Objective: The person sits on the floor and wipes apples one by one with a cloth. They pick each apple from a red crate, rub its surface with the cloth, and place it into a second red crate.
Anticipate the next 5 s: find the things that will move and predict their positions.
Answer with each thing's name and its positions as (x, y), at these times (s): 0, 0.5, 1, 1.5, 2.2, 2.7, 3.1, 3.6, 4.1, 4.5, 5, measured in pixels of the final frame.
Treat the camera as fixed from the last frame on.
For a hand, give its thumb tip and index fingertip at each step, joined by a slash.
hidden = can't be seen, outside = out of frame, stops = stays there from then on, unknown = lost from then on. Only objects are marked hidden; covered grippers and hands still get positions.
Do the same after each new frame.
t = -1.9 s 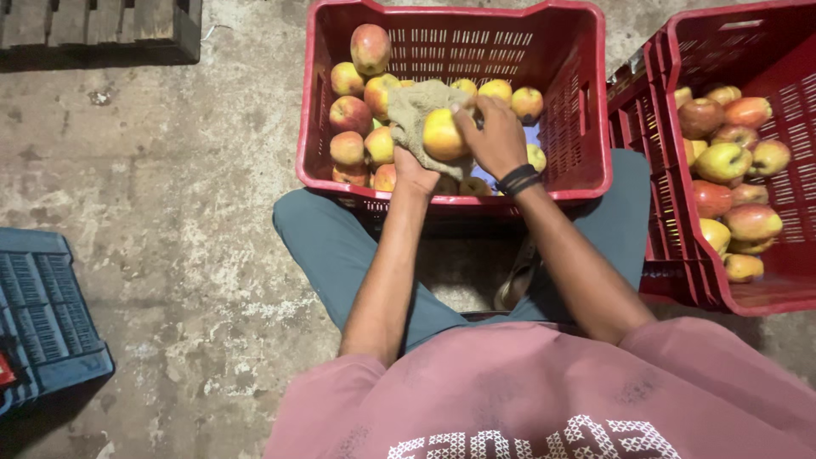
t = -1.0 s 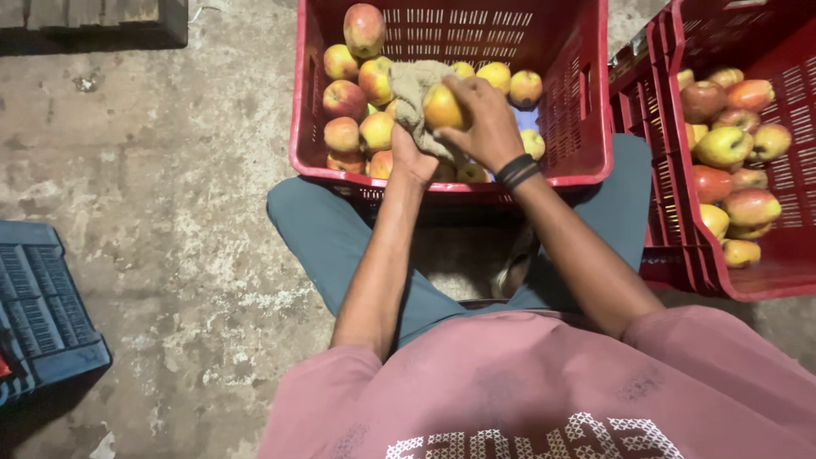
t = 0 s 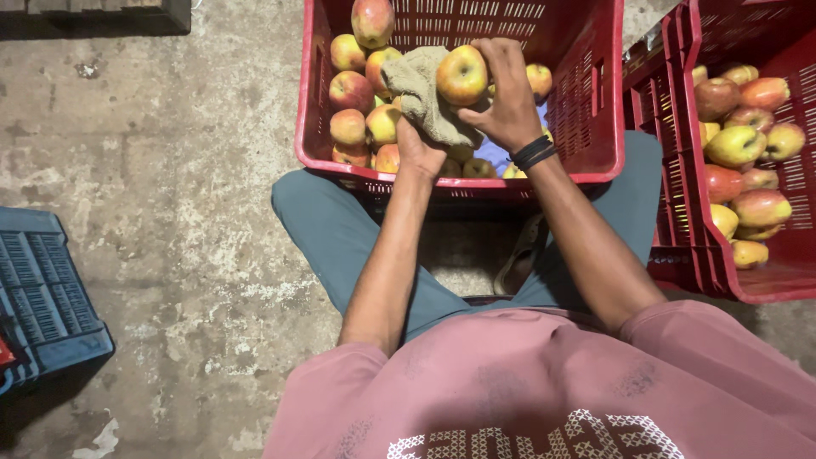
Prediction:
beige cloth: (421, 89) (424, 83) (428, 94) (428, 78) (426, 80) (429, 76) (432, 94) (427, 78) (422, 93) (435, 102) (429, 80)
large yellow-orange apple: (462, 75) (460, 127) (466, 97) (458, 107) (461, 100) (456, 114) (472, 63) (454, 117) (459, 95) (470, 72) (461, 116)
left hand: (404, 96)/(429, 82) (409, 102)/(428, 91) (422, 99)/(441, 87) (411, 96)/(435, 83) (420, 99)/(438, 86) (411, 100)/(437, 87) (419, 98)/(444, 82) (415, 101)/(437, 87) (410, 100)/(435, 85) (430, 99)/(452, 85) (411, 98)/(437, 82)
right hand: (461, 115)/(475, 46) (456, 148)/(469, 94) (460, 128)/(471, 76) (456, 141)/(474, 82) (455, 135)/(474, 71) (459, 128)/(463, 82) (473, 100)/(474, 44) (451, 138)/(447, 89) (458, 119)/(468, 65) (472, 113)/(471, 51) (458, 142)/(459, 82)

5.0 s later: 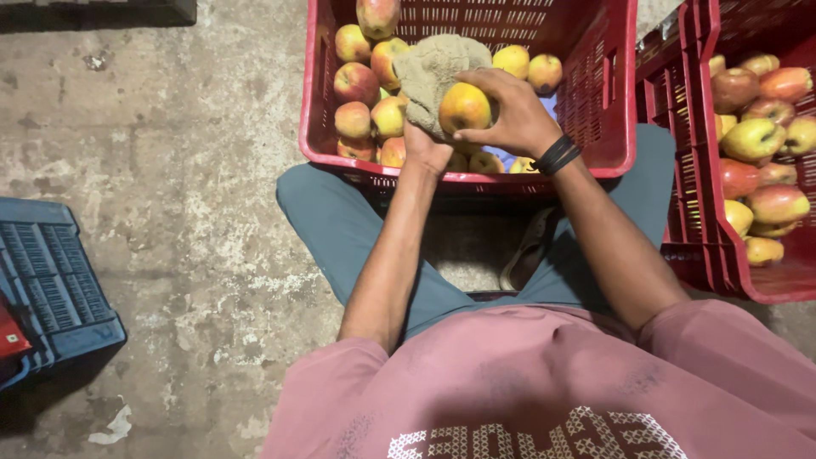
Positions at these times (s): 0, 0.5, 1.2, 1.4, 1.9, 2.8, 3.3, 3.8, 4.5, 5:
beige cloth: (433, 71) (433, 77) (419, 79) (424, 72) (410, 81) (411, 80) (420, 93) (421, 70) (418, 78) (418, 85)
large yellow-orange apple: (465, 110) (465, 108) (447, 102) (453, 102) (438, 89) (447, 101) (456, 72) (448, 102) (451, 105) (456, 108)
left hand: (415, 90)/(441, 74) (420, 95)/(441, 79) (409, 92)/(436, 73) (413, 88)/(439, 71) (400, 88)/(432, 67) (398, 91)/(425, 71) (412, 88)/(440, 68) (409, 89)/(434, 72) (409, 91)/(438, 75) (409, 95)/(438, 78)
right hand: (462, 137)/(463, 74) (472, 114)/(486, 56) (449, 138)/(455, 82) (453, 132)/(457, 73) (439, 111)/(443, 88) (451, 109)/(459, 53) (458, 107)/(459, 58) (452, 132)/(456, 67) (456, 135)/(448, 72) (462, 132)/(459, 78)

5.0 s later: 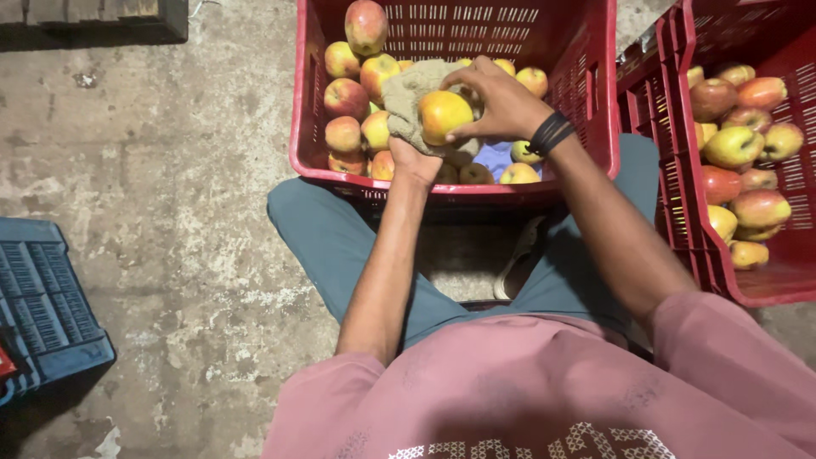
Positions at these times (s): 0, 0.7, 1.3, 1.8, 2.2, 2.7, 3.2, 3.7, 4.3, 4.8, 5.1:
beige cloth: (408, 94) (408, 90) (406, 86) (411, 89) (403, 94) (410, 101) (429, 83) (414, 93) (425, 90) (425, 107) (441, 110)
large yellow-orange apple: (445, 117) (440, 121) (433, 109) (448, 113) (432, 112) (440, 100) (446, 122) (449, 108) (451, 130) (473, 113) (551, 74)
right hand: (451, 140)/(447, 87) (439, 129)/(445, 87) (445, 143)/(427, 82) (442, 139)/(454, 79) (425, 137)/(433, 81) (455, 129)/(443, 85) (444, 152)/(450, 92) (462, 138)/(462, 99) (449, 146)/(460, 91) (470, 137)/(478, 87) (543, 101)/(567, 50)

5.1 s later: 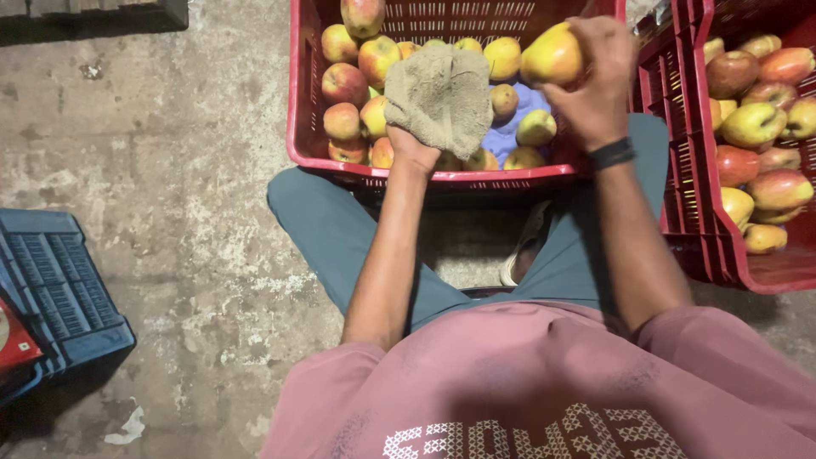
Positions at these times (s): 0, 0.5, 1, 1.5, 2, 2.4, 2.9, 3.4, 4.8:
beige cloth: (439, 96) (436, 96) (433, 95) (433, 93) (414, 92) (404, 88) (406, 83) (403, 79) (411, 90)
large yellow-orange apple: (553, 57) (786, 91) (759, 147) (776, 155) (795, 164) stops
small red-yellow apple: (502, 102) (502, 102) (502, 102) (502, 102) (502, 102) (492, 104) (488, 125) (406, 123) (432, 81)
left hand: (399, 89)/(423, 72) (396, 89)/(419, 73) (394, 89)/(417, 69) (392, 89)/(416, 70) (366, 105)/(392, 76) (364, 106)/(381, 78) (364, 100)/(383, 73) (361, 103)/(398, 74) (402, 90)/(420, 77)
right hand: (545, 86)/(571, 31) (799, 75)/(811, 67) (807, 116)/(778, 100) outside (534, 60)/(531, 39) (501, 116)/(489, 96) (492, 138)/(480, 108) (432, 112)/(426, 78) (435, 99)/(439, 50)

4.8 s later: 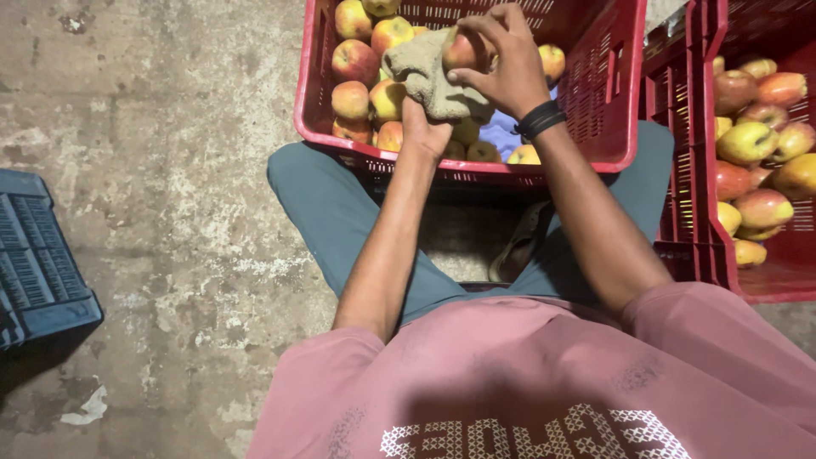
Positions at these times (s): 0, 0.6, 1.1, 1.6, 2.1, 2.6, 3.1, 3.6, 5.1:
small red-yellow apple: (465, 52) (460, 83) (466, 65) (464, 82) (457, 94) (461, 85) (462, 57) (455, 92) (462, 99)
right hand: (457, 78)/(468, 27) (455, 112)/(469, 65) (465, 68)/(476, 32) (459, 65)/(473, 51) (449, 96)/(456, 73) (445, 97)/(454, 62) (450, 75)/(468, 28) (466, 73)/(465, 64) (476, 75)/(472, 104)

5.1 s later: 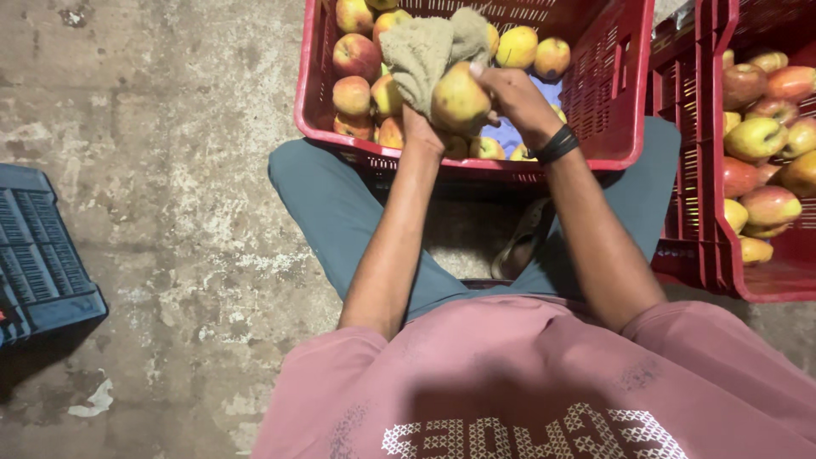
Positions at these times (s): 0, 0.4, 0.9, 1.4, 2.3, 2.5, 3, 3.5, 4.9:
small red-yellow apple: (462, 97) (449, 64) (461, 94) (457, 97) (446, 110) (441, 77) (449, 98) (449, 82) (460, 84)
left hand: (414, 73)/(440, 60) (403, 77)/(423, 58) (406, 74)/(434, 56) (402, 79)/(431, 65) (396, 83)/(431, 66) (402, 72)/(432, 55) (404, 72)/(434, 55) (402, 77)/(424, 55) (405, 78)/(423, 55)
right hand: (476, 72)/(472, 101) (457, 55)/(463, 30) (463, 82)/(462, 55) (445, 107)/(456, 68) (453, 131)/(441, 87) (456, 73)/(461, 42) (439, 100)/(454, 68) (437, 98)/(448, 52) (446, 104)/(461, 50)

